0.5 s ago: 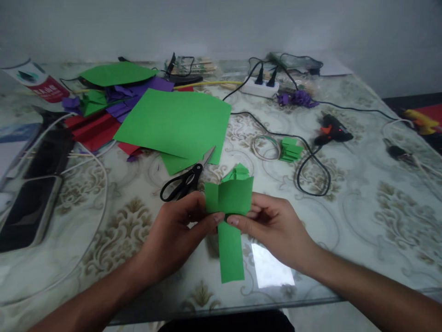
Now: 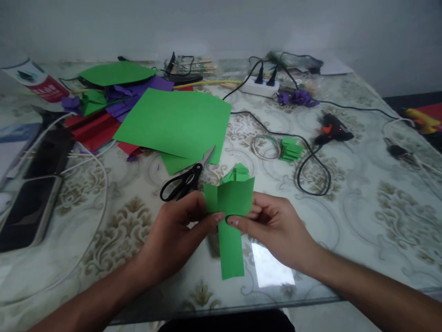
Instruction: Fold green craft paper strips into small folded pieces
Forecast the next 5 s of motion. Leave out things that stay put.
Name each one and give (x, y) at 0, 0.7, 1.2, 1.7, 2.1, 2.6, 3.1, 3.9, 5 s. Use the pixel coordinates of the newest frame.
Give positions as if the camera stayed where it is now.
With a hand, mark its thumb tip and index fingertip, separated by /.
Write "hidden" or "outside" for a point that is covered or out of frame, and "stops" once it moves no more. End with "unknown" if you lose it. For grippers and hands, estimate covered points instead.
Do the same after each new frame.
green paper strip: (229, 219) (226, 217) (226, 217) (227, 204) (223, 205) (224, 242) (224, 236) (222, 235) (223, 229)
left hand: (221, 215)/(219, 217) (226, 220)/(221, 212) (224, 216)/(216, 203) (225, 211)/(220, 210) (220, 206)/(210, 218) (218, 241)/(212, 243) (218, 228)/(217, 229) (214, 227)/(220, 234) (216, 223)/(216, 228)
right hand: (227, 222)/(231, 216) (225, 229)/(230, 219) (225, 228)/(227, 212) (229, 218)/(228, 202) (232, 207)/(239, 197) (228, 226)/(227, 205) (228, 222)/(230, 218) (229, 221)/(227, 219) (224, 224)/(220, 226)

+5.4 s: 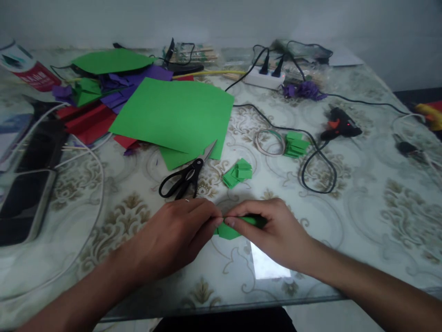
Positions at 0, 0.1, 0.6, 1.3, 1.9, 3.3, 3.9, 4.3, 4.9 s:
green paper strip: (225, 229) (225, 230) (225, 231) (223, 233) (221, 232) (219, 234) (220, 239) (219, 237) (218, 241)
left hand: (217, 221)/(218, 226) (217, 220)/(217, 227) (217, 222)/(218, 228) (218, 219)/(215, 231) (220, 217)/(215, 229) (224, 220)/(219, 228) (224, 225)/(219, 233) (223, 224)/(218, 233) (227, 224)/(222, 235)
right hand: (228, 219)/(223, 225) (228, 218)/(224, 225) (227, 218)/(224, 226) (227, 216)/(225, 222) (229, 210)/(228, 213) (226, 220)/(228, 218) (226, 218)/(229, 224) (230, 207)/(240, 222) (228, 212)/(244, 229)

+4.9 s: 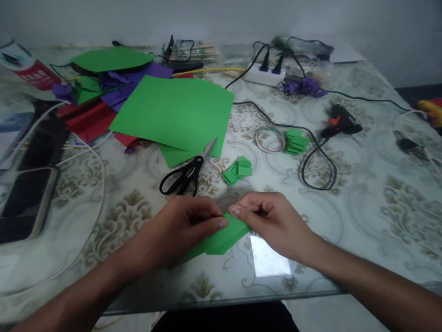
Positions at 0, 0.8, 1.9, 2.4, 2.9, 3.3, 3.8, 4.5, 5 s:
green paper strip: (218, 237) (217, 239) (220, 230) (217, 226) (214, 226) (219, 242) (215, 228) (219, 221) (225, 209)
left hand: (227, 220)/(222, 231) (225, 220)/(218, 236) (219, 217)/(212, 228) (215, 215)/(208, 226) (210, 214)/(201, 226) (216, 227)/(215, 235) (206, 215)/(197, 226) (182, 184)/(184, 176) (223, 209)/(223, 207)
right hand: (228, 208)/(243, 225) (222, 218)/(226, 223) (224, 214)/(229, 216) (227, 208)/(232, 210) (233, 212)/(241, 214) (221, 228)/(227, 223) (233, 220)/(236, 227) (222, 223)/(231, 218) (225, 224)/(225, 211)

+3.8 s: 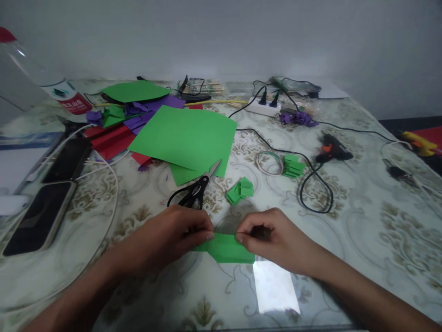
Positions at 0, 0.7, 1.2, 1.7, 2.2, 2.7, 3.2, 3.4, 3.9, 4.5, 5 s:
green paper strip: (220, 247) (224, 240) (230, 228) (238, 225) (242, 222) (232, 230) (230, 242) (230, 247) (235, 243) (235, 245) (236, 248)
left hand: (212, 234)/(202, 244) (194, 203)/(196, 196) (227, 228)/(228, 226) (227, 227)/(225, 230) (227, 227)/(222, 227) (216, 222)/(211, 216) (220, 230)/(217, 229) (222, 236)/(221, 236) (213, 214)/(218, 216) (221, 217)/(220, 220) (222, 225)/(221, 219)
right hand: (237, 239)/(239, 247) (227, 242)/(235, 237) (230, 242)/(230, 230) (233, 235)/(236, 230) (238, 222)/(243, 213) (256, 210)/(241, 213) (242, 273)/(236, 266) (231, 248)/(233, 245) (233, 235)/(239, 231) (233, 234)/(232, 233) (228, 236)/(230, 250)

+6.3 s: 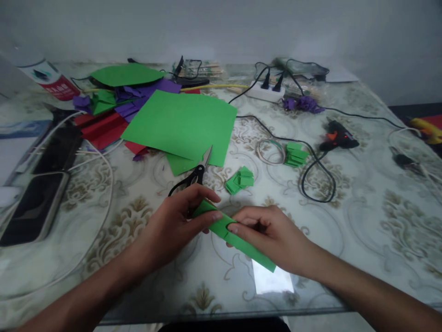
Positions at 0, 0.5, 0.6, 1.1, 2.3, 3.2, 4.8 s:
left hand: (219, 212)/(218, 203) (219, 213)/(216, 205) (219, 213)/(216, 206) (218, 210)/(216, 203) (217, 207)/(214, 200) (219, 209)/(217, 207) (221, 220)/(218, 227)
right hand: (227, 226)/(229, 238) (227, 226)/(229, 239) (227, 227)/(229, 239) (227, 230)/(228, 240) (229, 222)/(228, 243) (228, 228)/(231, 241) (232, 236)/(233, 251)

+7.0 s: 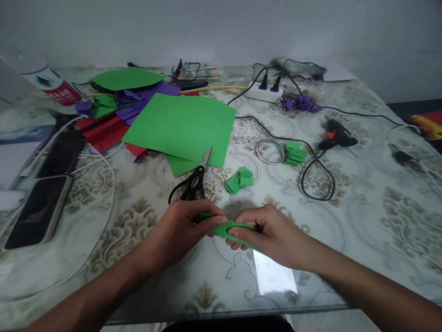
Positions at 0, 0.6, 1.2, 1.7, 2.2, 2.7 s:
green paper strip: (227, 230) (230, 230) (226, 227) (232, 242) (231, 234) (232, 231)
left hand: (225, 219)/(223, 227) (214, 199)/(211, 203) (225, 214)/(217, 214) (221, 212)/(226, 219) (218, 227)/(229, 227) (225, 217)/(228, 221)
right hand: (226, 232)/(230, 246) (229, 231)/(237, 245) (231, 221)/(237, 215) (238, 214)/(236, 214) (235, 214)/(234, 207) (238, 220)/(241, 212)

